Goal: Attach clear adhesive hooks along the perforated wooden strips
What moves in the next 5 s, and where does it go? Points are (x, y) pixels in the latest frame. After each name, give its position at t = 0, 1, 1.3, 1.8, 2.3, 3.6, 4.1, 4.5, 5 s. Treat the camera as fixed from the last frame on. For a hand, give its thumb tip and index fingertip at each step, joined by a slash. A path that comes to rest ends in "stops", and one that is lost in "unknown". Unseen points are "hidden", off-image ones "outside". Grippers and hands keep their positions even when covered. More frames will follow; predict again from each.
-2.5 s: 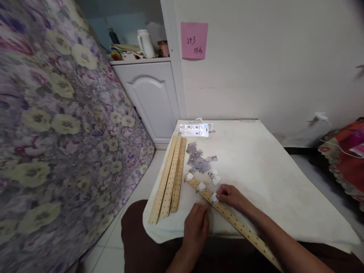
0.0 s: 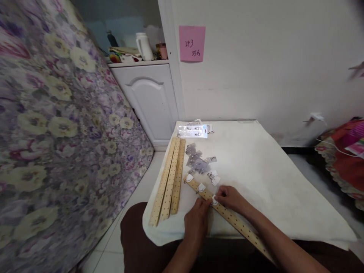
white adhesive hook: (216, 180) (214, 179) (216, 178) (238, 195) (236, 213) (234, 217) (234, 217) (234, 217) (234, 214)
left hand: (205, 211)/(213, 199) (202, 209)/(207, 199) (202, 210)/(207, 199) (202, 211)/(206, 204) (226, 231)/(232, 220) (222, 231)/(234, 216) (224, 229)/(235, 217) stops
right hand: (216, 199)/(220, 200) (216, 185)/(218, 181) (219, 184)/(220, 182) (240, 192)/(240, 194) (236, 209)/(234, 209) (233, 210)/(233, 213) (233, 210)/(233, 214) (232, 210)/(233, 213) (235, 208)/(232, 208)

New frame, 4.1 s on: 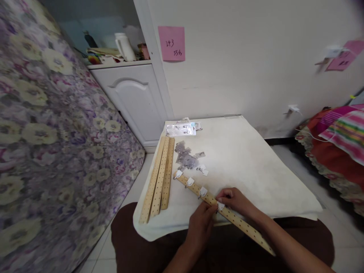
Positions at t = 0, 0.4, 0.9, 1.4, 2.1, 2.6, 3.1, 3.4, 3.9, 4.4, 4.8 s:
perforated wooden strip with white hooks: (221, 210) (221, 210) (221, 210) (219, 207) (219, 201) (219, 196) stops
white adhesive hook: (221, 206) (221, 207) (221, 204) (221, 195) stops
white adhesive hook: (205, 172) (205, 172) (205, 172) (205, 172) (205, 172) (205, 172) (205, 172) (203, 171) (229, 174) (244, 196) (243, 199)
left hand: (210, 218)/(220, 206) (210, 217)/(220, 207) (209, 217)/(219, 206) (210, 213)/(215, 210) (209, 213)/(213, 209) (209, 212)/(214, 209) (208, 213)/(213, 209) (207, 213)/(212, 210) (210, 212)/(214, 209) (233, 226)/(245, 219) (233, 221)/(243, 212)
right hand: (218, 200)/(219, 203) (218, 200)/(218, 203) (220, 198)/(218, 198) (240, 231)/(238, 215) (243, 217)/(241, 212) (243, 210)/(241, 205) (215, 177)/(214, 175) (208, 176)/(207, 172) (232, 175)/(230, 173) (246, 195)/(243, 193) (245, 198)/(242, 197)

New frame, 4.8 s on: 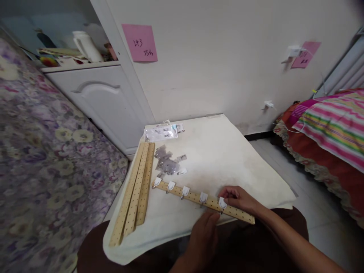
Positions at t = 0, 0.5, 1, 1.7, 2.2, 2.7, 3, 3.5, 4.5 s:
white adhesive hook: (183, 171) (183, 171) (183, 171) (183, 171) (183, 171) (183, 171) (183, 171) (183, 172) (243, 204)
left hand: (213, 228)/(222, 218) (212, 226)/(220, 207) (211, 228)/(223, 207) (211, 227)/(224, 208) (212, 225)/(220, 206) (212, 224)/(219, 209) (212, 227)/(219, 219) (210, 230)/(219, 221) (236, 241)/(247, 228)
right hand: (223, 202)/(221, 201) (223, 202)/(220, 202) (223, 203)/(221, 202) (223, 203)/(221, 203) (223, 200)/(219, 201) (222, 194)/(220, 194) (202, 177)/(202, 178) (186, 175)/(186, 172) (244, 202)/(242, 200)

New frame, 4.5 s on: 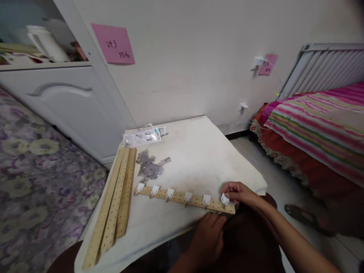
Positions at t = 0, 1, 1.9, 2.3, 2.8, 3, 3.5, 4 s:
left hand: (220, 235)/(228, 221) (223, 216)/(224, 204) (221, 214)/(226, 205) (222, 215)/(226, 205) (222, 215)/(226, 206) (221, 216)/(226, 205) (219, 217)/(225, 205) (212, 232)/(217, 232)
right hand: (225, 197)/(223, 195) (225, 200)/(223, 199) (229, 195)/(231, 199) (229, 205)/(230, 210) (227, 205)/(230, 211) (226, 205)/(230, 211) (233, 204)/(231, 209) (231, 207)/(230, 212)

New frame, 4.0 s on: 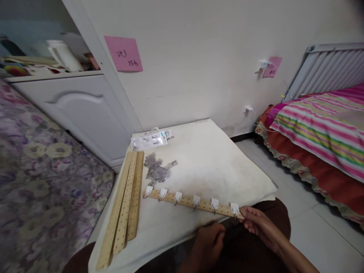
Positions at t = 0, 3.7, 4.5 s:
perforated wooden strip with white hooks: (192, 203) (228, 152) (228, 152)
right hand: (240, 211)/(239, 216) (180, 213)/(182, 211) (124, 241)/(134, 233)

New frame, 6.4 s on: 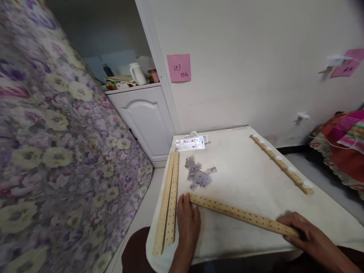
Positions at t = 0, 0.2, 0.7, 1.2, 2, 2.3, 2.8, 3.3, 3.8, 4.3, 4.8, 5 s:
perforated wooden strip: (240, 215) (237, 213) (229, 211) (224, 215) (226, 215) (231, 219) stops
clear adhesive hook: hidden hidden hidden hidden (213, 181) (212, 195) (201, 211) (199, 206) (190, 197) stops
left hand: (194, 207)/(188, 194) (193, 208)/(188, 195) (190, 208)/(187, 195) (190, 207)/(188, 195) (190, 206)/(189, 197) (193, 211)/(194, 204) (198, 211)/(200, 216) (193, 207)/(195, 206) (188, 210)/(185, 202) (191, 219)/(191, 204) stops
right hand: (284, 236)/(277, 225) (278, 222)/(273, 214) (224, 215)/(220, 203) (218, 203)/(217, 199) (216, 177)/(218, 179) (211, 188)/(212, 189) (202, 201)/(204, 202) (203, 202)/(203, 199) (198, 193)/(195, 192) stops

